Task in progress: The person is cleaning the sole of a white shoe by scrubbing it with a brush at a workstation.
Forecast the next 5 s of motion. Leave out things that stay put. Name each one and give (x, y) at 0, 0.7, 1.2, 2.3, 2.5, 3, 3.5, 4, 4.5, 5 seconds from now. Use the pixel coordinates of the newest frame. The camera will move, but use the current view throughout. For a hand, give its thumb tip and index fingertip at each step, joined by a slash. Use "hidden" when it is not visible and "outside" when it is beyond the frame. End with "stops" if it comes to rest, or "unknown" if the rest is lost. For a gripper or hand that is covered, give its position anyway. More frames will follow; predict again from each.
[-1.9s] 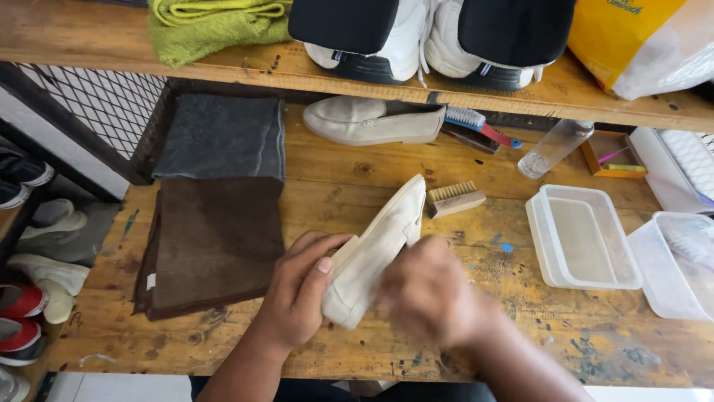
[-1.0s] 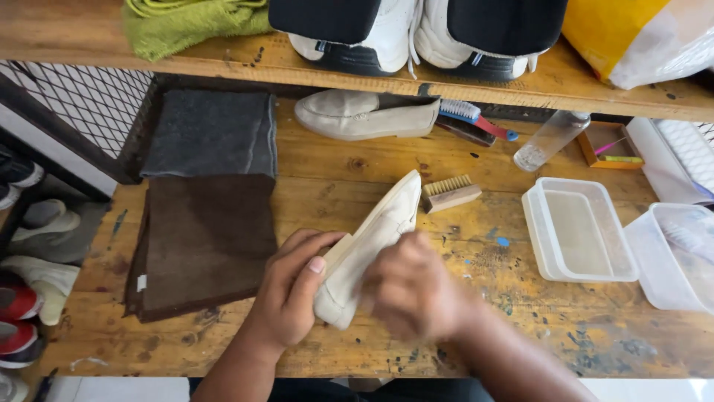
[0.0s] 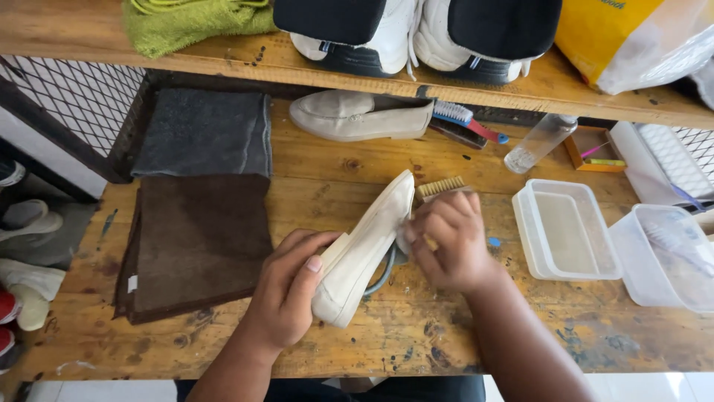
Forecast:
small grey-white cleaning pad: (403, 240) (401, 238) (400, 237) hidden hidden hidden (389, 236) hidden hidden hidden
right hand: (409, 225)/(418, 245) (397, 249)/(384, 263) (407, 225)/(404, 231) (396, 241)/(393, 245) (371, 293)/(382, 310) (376, 283)/(366, 285) (393, 235)/(400, 233) (392, 259)/(400, 281) (369, 301)/(353, 296) (390, 240)/(385, 253)

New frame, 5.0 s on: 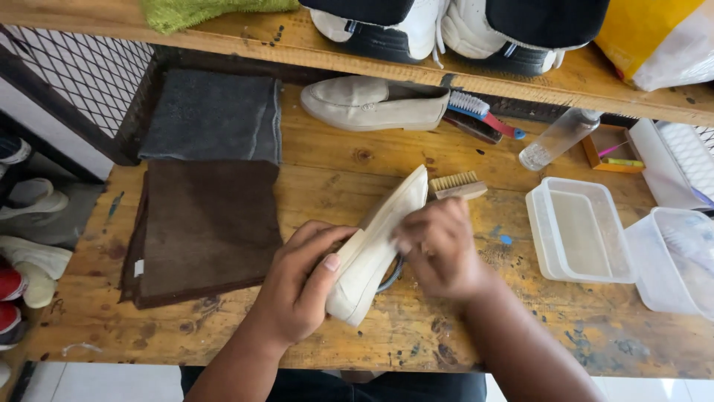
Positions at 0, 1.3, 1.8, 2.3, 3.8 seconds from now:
left hand: (334, 254)/(355, 228) (342, 262)/(362, 233) (342, 262)/(360, 234) (338, 261)/(357, 233) (350, 270)/(366, 239)
right hand: (403, 235)/(397, 249) (410, 257)/(392, 267) (384, 277)/(376, 269) (398, 240)/(408, 248) (402, 234)/(403, 230)

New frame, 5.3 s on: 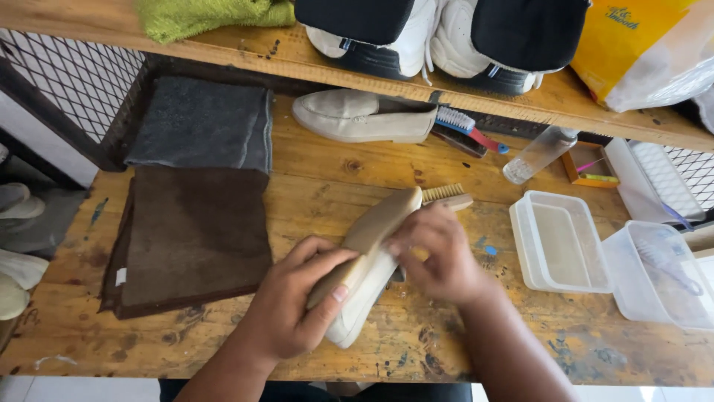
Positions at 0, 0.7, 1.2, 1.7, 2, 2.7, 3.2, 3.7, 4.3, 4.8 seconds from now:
small grey-white cleaning pad: hidden (351, 302) (367, 284) (382, 267) hidden hidden hidden (402, 242) (368, 280) hidden
left hand: (343, 286)/(358, 251) (342, 283)/(354, 251) (334, 277)/(351, 246) stops
right hand: (390, 245)/(389, 250) (355, 305)/(354, 297) (371, 292)/(366, 287) (383, 271)/(386, 264) (378, 286)/(373, 294) (360, 314)/(360, 305) (394, 261)/(391, 275) (405, 239)/(412, 242) (374, 283)/(373, 274) (390, 255)/(389, 259)

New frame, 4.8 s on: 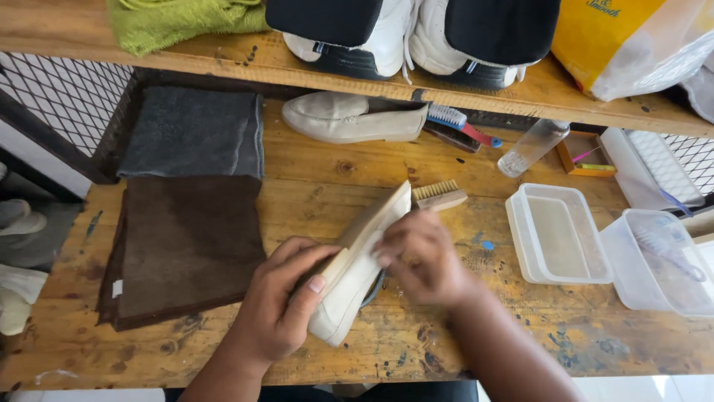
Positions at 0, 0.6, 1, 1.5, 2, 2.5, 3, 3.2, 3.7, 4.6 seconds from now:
small grey-white cleaning pad: hidden hidden hidden (338, 321) (361, 282) (379, 250) (378, 246) (377, 245) (375, 241) hidden
right hand: (381, 255)/(380, 260) (394, 248)/(390, 253) (398, 254)/(391, 271) (344, 328)/(347, 315) (367, 285)/(363, 289) (380, 252)/(390, 249) (375, 275)/(368, 280) (367, 269)/(364, 273) (380, 247)/(385, 242) (367, 268)/(381, 278)

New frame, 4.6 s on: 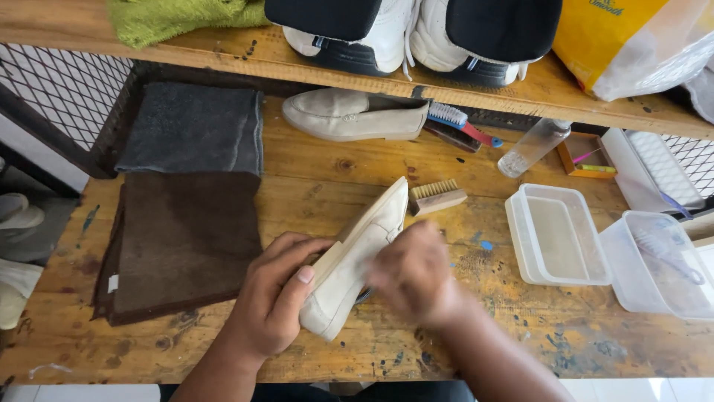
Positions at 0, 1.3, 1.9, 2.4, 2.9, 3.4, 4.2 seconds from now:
small grey-white cleaning pad: hidden hidden hidden (355, 266) (377, 243) (395, 223) (370, 242)
left hand: (308, 266)/(333, 241) (315, 272)/(338, 245) (318, 273)/(340, 245) (317, 274)/(339, 247) (324, 278)/(341, 249) (311, 267)/(336, 243) (310, 268)/(335, 242)
right hand: (364, 265)/(378, 275) (348, 292)/(355, 287) (382, 234)/(393, 248) (355, 278)/(365, 271) (380, 235)/(387, 240) (395, 220)/(408, 239) (371, 247)/(381, 254)

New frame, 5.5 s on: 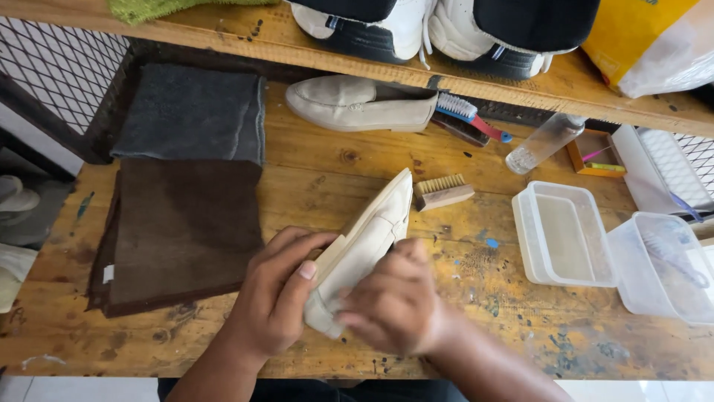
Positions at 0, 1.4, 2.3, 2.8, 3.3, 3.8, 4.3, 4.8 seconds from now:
small grey-white cleaning pad: (336, 307) (369, 259) (341, 300) (370, 251) (382, 238) (345, 309) (360, 269) (386, 227)
right hand: (339, 318)/(351, 307) (370, 258)/(394, 273) (343, 310)/(351, 297) (369, 257)/(380, 264) (380, 246)/(392, 247) (346, 329)/(354, 320) (362, 274)/(366, 282) (386, 229)/(397, 238)

